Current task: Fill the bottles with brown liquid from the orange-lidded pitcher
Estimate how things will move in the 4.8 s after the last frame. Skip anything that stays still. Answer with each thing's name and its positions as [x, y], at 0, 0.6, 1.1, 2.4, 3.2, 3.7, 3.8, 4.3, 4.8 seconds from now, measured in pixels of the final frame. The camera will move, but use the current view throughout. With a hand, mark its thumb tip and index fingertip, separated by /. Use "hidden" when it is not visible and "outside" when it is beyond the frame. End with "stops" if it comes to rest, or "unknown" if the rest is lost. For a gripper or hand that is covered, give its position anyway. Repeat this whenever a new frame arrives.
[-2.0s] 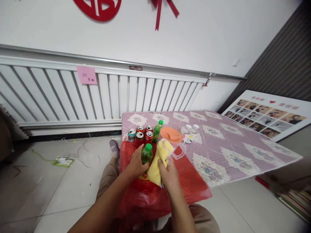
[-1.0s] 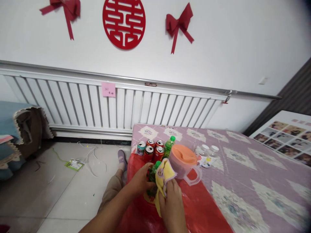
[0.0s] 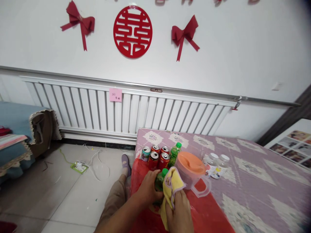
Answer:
yellow cloth: [170, 191] [169, 191] [169, 192] [167, 193] [180, 204] [168, 202] [167, 203] [172, 194] [167, 203]
right hand: [170, 199]/[169, 187] [169, 201]/[169, 188] [170, 202]/[169, 189] [171, 208]/[167, 190] [184, 200]/[181, 193] [170, 192]/[168, 184] [170, 194]/[168, 186] [171, 185]/[175, 174] [168, 193]/[168, 183]

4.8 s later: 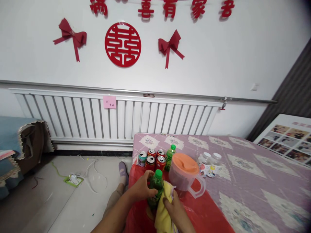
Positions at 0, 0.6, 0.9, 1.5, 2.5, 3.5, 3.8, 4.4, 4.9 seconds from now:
yellow cloth: [165, 208] [168, 203] [166, 207] [166, 205] [166, 206] [168, 201] [168, 199] [168, 200] [167, 208]
right hand: [165, 197]/[166, 187] [167, 194]/[165, 182] [165, 199]/[162, 186] [166, 196]/[163, 183] [165, 198]/[161, 186] [169, 193]/[165, 180] [169, 190]/[165, 178] [168, 191]/[165, 180] [166, 199]/[162, 189]

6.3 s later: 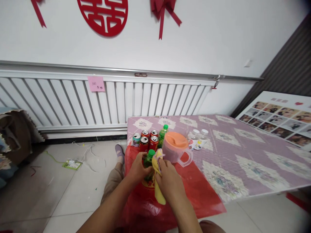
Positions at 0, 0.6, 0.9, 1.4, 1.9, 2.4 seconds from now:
left hand: [152, 167]/[148, 154] [147, 169]/[148, 151] [152, 170]/[149, 155] [151, 171]/[145, 151] [153, 172]/[149, 156] [149, 174]/[148, 154]

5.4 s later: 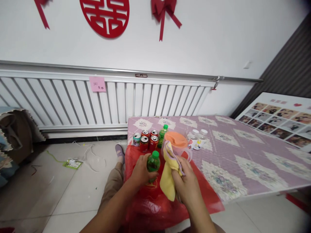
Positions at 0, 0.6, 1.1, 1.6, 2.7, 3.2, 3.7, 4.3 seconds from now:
green plastic bottle with green cap: [153, 166] [152, 167] [152, 166] [152, 165] [149, 166] [148, 161] [151, 162] [151, 162]
yellow cloth: [170, 172] [161, 174] [155, 175] [151, 187] [159, 175] [160, 191] [164, 189] [168, 186]
right hand: [174, 170]/[169, 158] [165, 171]/[162, 159] [159, 181]/[152, 168] [158, 191]/[148, 177] [164, 176]/[162, 159] [163, 177]/[160, 169] unknown

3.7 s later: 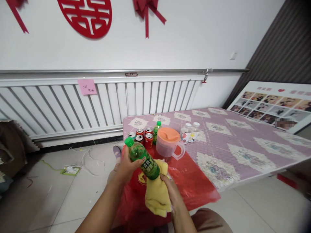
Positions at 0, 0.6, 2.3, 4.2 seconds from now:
green plastic bottle with green cap: [143, 159] [144, 159] [140, 165] [138, 164]
yellow cloth: [159, 184] [163, 181] [152, 173] [150, 175]
left hand: [143, 159]/[136, 143] [145, 159]/[137, 146] [148, 174]/[143, 156] [144, 171]/[138, 156]

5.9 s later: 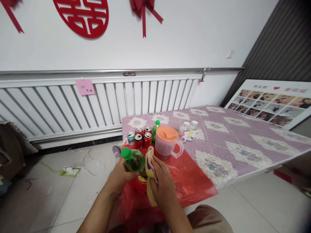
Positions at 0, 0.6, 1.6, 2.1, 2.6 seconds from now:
green plastic bottle with green cap: [136, 168] [136, 181] [135, 164] [148, 171] [159, 178]
yellow cloth: [150, 175] [158, 189] [179, 183] [181, 180] [181, 180]
right hand: [154, 177]/[148, 158] [158, 183]/[146, 166] [179, 176]/[174, 164] [158, 189]/[159, 166] [156, 197]/[158, 169]

